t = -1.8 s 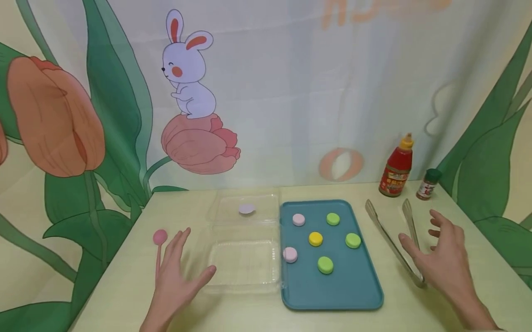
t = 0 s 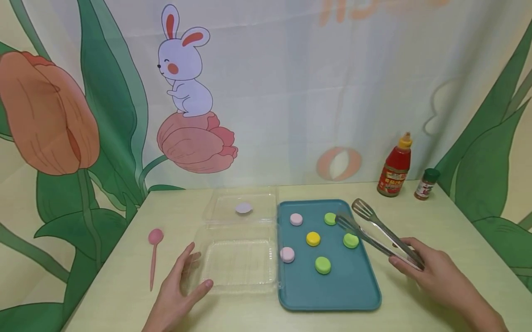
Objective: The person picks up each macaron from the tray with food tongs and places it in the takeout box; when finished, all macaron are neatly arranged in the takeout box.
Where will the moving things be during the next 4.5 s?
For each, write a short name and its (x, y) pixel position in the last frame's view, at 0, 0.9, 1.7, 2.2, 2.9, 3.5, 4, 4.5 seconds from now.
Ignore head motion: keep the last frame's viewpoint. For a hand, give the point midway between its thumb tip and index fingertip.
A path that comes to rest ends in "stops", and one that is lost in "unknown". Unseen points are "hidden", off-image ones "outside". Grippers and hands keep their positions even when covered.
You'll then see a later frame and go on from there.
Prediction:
metal food tongs: (382, 237) (380, 255) (360, 246) (297, 234) (246, 246) (239, 245) (239, 245) (255, 230)
green macaron: (351, 241) (349, 241) (331, 225) (277, 218) (224, 243) (220, 245) (222, 250) (222, 250)
right hand: (382, 243) (380, 264) (368, 251) (316, 236) (263, 244) (255, 245) (256, 244) (281, 237)

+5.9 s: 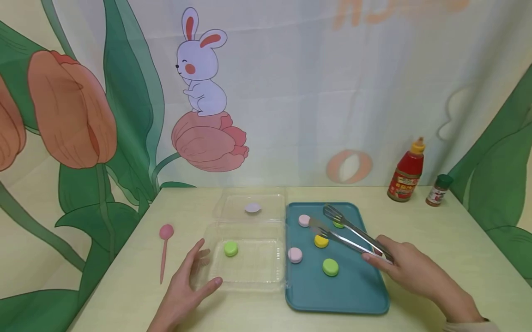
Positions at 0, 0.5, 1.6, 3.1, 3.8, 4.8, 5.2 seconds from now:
metal food tongs: (354, 237) (355, 249) (339, 239) (327, 216) (291, 237) (276, 245) (282, 233)
pink macaron: (304, 220) (304, 220) (304, 220) (302, 202) (261, 229) (248, 246) (249, 248)
right hand: (359, 250) (361, 259) (346, 248) (333, 230) (305, 243) (290, 249) (296, 242)

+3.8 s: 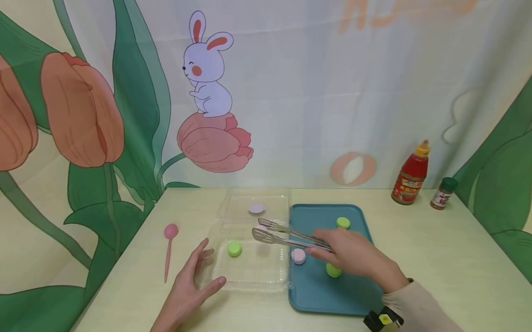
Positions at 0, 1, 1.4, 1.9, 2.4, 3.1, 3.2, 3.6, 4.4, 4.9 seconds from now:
metal food tongs: (294, 238) (280, 245) (285, 234) (324, 208) (347, 226) (348, 263) (347, 263) (340, 262) (343, 258) (349, 240)
pink macaron: (265, 230) (252, 246) stops
pink macaron: (298, 256) (298, 256) (298, 256) (298, 256) (298, 256) (298, 256) (298, 256) (298, 256) (306, 250) (311, 230)
right hand: (308, 244) (294, 249) (299, 243) (330, 223) (353, 240) (356, 270) (354, 270) (345, 263) (348, 262) (354, 247)

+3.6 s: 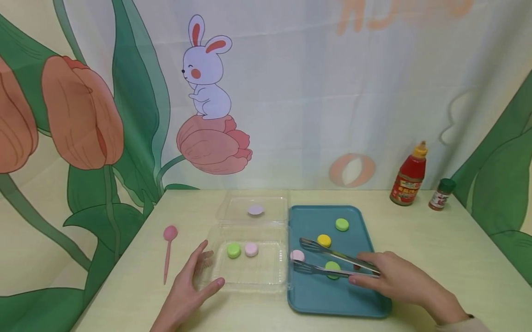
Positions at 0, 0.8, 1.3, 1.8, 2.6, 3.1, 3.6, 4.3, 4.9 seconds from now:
metal food tongs: (339, 263) (342, 259) (348, 241) (327, 233) (297, 247) (294, 248) (298, 240) (364, 214) (369, 236)
pink macaron: (298, 256) (305, 251) (309, 231) (289, 225) (267, 247) (266, 249) stops
right hand: (344, 264) (347, 263) (353, 248) (335, 242) (311, 252) (305, 253) (309, 247) (362, 222) (370, 239)

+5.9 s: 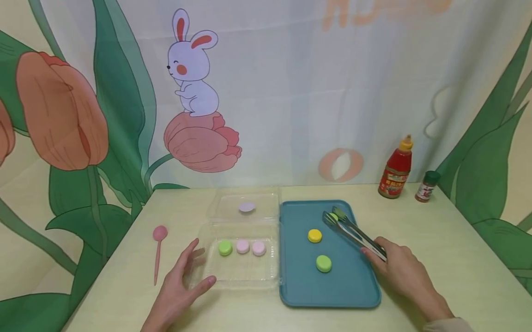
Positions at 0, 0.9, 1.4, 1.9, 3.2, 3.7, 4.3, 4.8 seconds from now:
metal food tongs: (356, 233) (329, 226) (276, 243) (252, 264) (255, 246) (306, 215) (357, 234) (360, 268)
green macaron: (332, 218) (301, 205) (242, 230) (221, 261) (220, 273) stops
right hand: (358, 242) (332, 238) (293, 251) (270, 264) (271, 253) (312, 231) (359, 250) (363, 277)

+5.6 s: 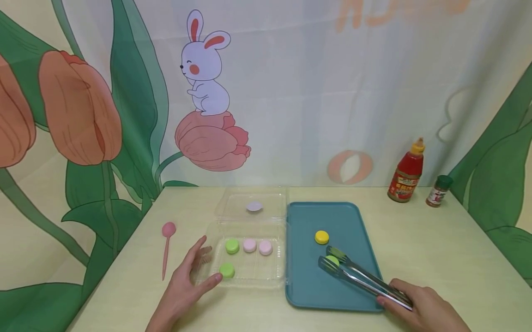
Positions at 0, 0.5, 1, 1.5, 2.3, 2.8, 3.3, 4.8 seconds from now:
metal food tongs: (367, 279) (367, 274) (342, 254) (299, 253) (274, 266) (272, 267) (271, 260) (356, 231)
green macaron: (332, 262) (333, 256) (306, 239) (265, 245) (246, 264) (246, 268) stops
right hand: (370, 289) (371, 285) (353, 267) (317, 262) (292, 268) (291, 267) (288, 264) (360, 244)

